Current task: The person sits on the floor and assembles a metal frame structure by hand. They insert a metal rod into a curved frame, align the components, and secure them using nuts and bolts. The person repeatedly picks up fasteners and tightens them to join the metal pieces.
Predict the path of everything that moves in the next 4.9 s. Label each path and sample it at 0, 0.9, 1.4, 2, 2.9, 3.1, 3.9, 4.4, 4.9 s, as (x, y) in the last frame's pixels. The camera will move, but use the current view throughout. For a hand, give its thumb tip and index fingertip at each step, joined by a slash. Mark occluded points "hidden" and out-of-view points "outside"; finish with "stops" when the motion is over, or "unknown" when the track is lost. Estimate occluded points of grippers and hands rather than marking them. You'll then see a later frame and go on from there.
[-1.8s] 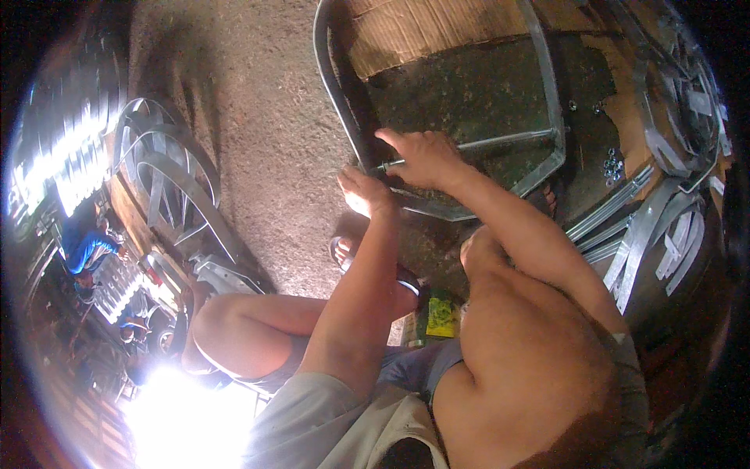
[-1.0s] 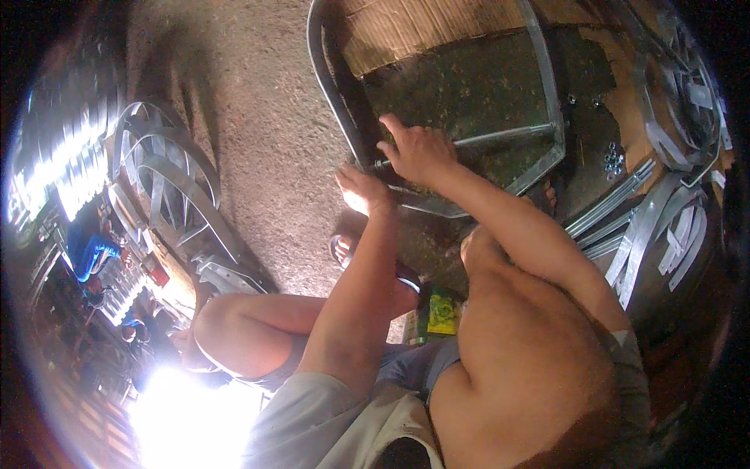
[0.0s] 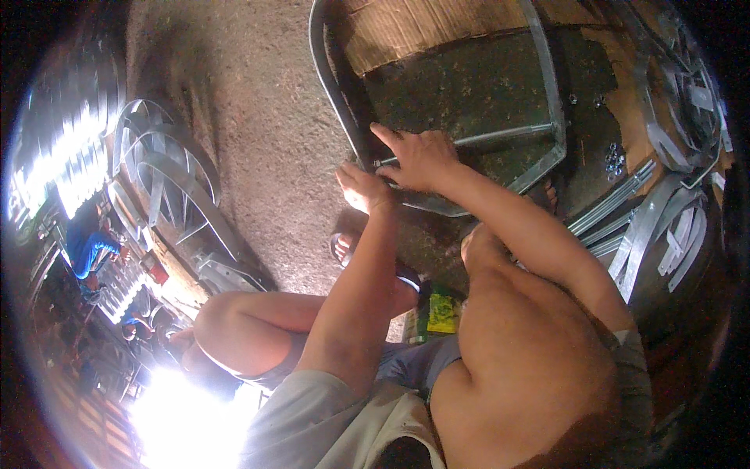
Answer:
curved metal frame with cross rod: (438, 91) (437, 92) (438, 91) (439, 92) (429, 79) (424, 79) (474, 84) (446, 74) (443, 74)
steel hex nut: hidden hidden hidden hidden hidden (549, 71) (549, 71) (546, 79) (543, 88)
steel hex nut: (598, 103) (598, 103) (598, 103) (598, 103) (598, 103) (598, 103) (578, 101) (585, 133) (618, 154)
left hand: (348, 162)/(356, 167) (353, 162)/(360, 165) (353, 161)/(358, 166) (366, 165)/(357, 165) (352, 163)/(349, 167) (343, 171)/(335, 169) (458, 121)/(453, 106) (546, 71)/(540, 61) (548, 93)/(549, 81)
right hand: (383, 168)/(381, 124) (380, 156)/(378, 121) (380, 167)/(371, 127) (377, 162)/(376, 122) (379, 146)/(378, 117) (440, 133)/(444, 106) (569, 102)/(578, 94) (580, 138)/(583, 125) (612, 162)/(612, 141)

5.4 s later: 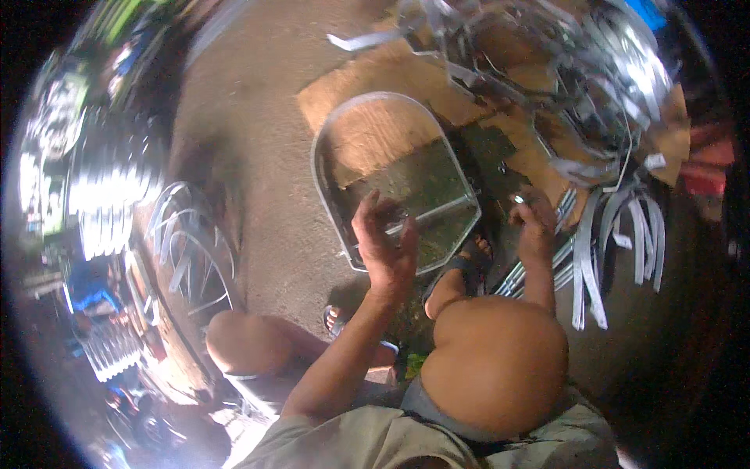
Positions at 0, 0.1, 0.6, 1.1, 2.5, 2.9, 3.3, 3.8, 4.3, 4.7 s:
steel hex nut: (402, 216) (382, 217) (367, 262) (358, 263) (355, 249) (358, 241) stops
steel hex nut: (518, 199) (534, 206) hidden (599, 94) (498, 88) hidden hidden hidden hidden hidden
left hand: (410, 222)/(371, 193) (408, 221)/(355, 194) (387, 273)/(317, 248) (345, 271)/(352, 252) (356, 252)/(350, 249) (356, 247)/(353, 241) (355, 243)/(352, 235) (354, 240)/(353, 233) (350, 237)/(352, 237) (348, 237)/(352, 239)
right hand: (523, 203)/(519, 191) (550, 207)/(552, 192) unknown

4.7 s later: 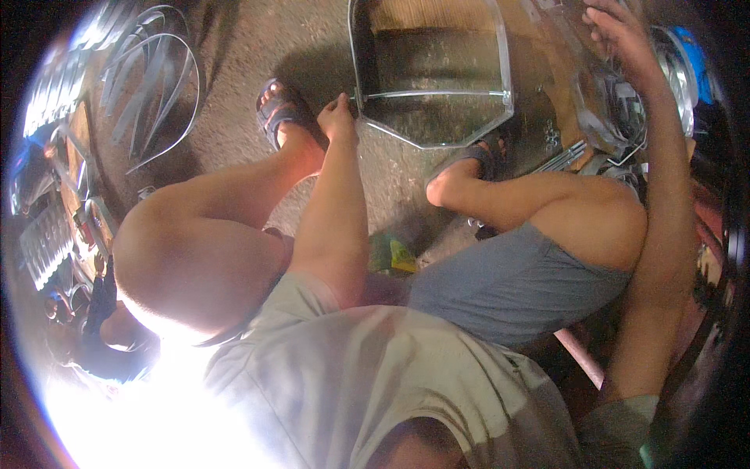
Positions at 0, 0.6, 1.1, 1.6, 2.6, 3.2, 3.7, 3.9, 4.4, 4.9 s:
left hand: (344, 94)/(345, 99) (339, 94)/(340, 101) (339, 95)/(338, 94) (343, 94)/(339, 90) (345, 105)/(333, 107) (344, 98)/(330, 101) (344, 104)/(331, 109) (343, 106)/(331, 111) (346, 105)/(329, 105) (352, 106)/(338, 106)

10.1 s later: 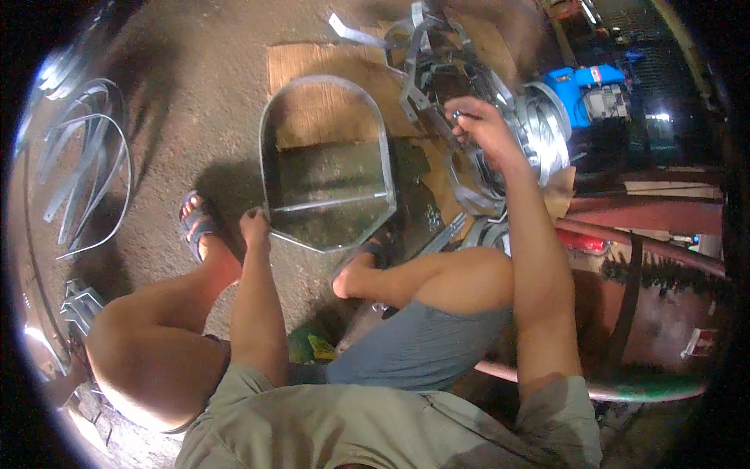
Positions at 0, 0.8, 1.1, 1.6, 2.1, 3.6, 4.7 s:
steel hex nut: (455, 115) (519, 114) (411, 187) (397, 186) (388, 180) (410, 195) (395, 197)
left hand: (261, 210)/(259, 209) (294, 205)/(288, 192) (294, 220)/(282, 213) stops
right hand: (461, 121)/(449, 109) (522, 125)/(526, 114) (414, 187)/(413, 188) (401, 194)/(400, 183) (392, 187)/(388, 178) (416, 197)/(416, 193) (399, 201)/(396, 195)

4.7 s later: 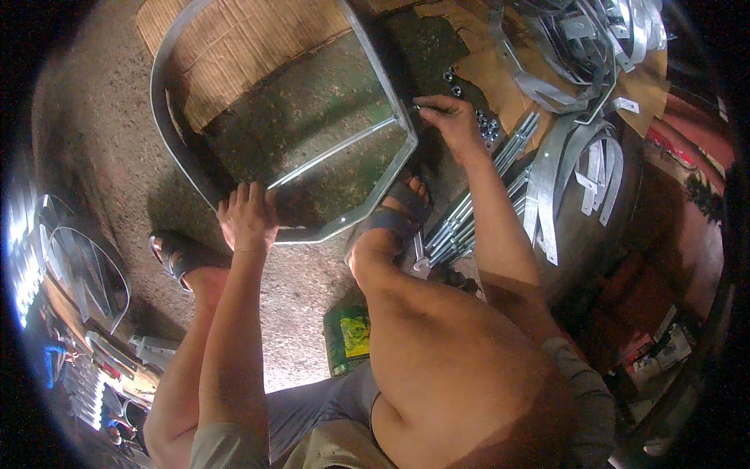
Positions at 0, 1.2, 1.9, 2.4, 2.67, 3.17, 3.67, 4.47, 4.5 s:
steel hex nut: (416, 108) (414, 104) (433, 107) (429, 111) (435, 110) (414, 110) stops
right hand: (422, 114)/(417, 103) (414, 94)/(421, 107) (438, 89)/(432, 114) (438, 94)/(435, 115) stops

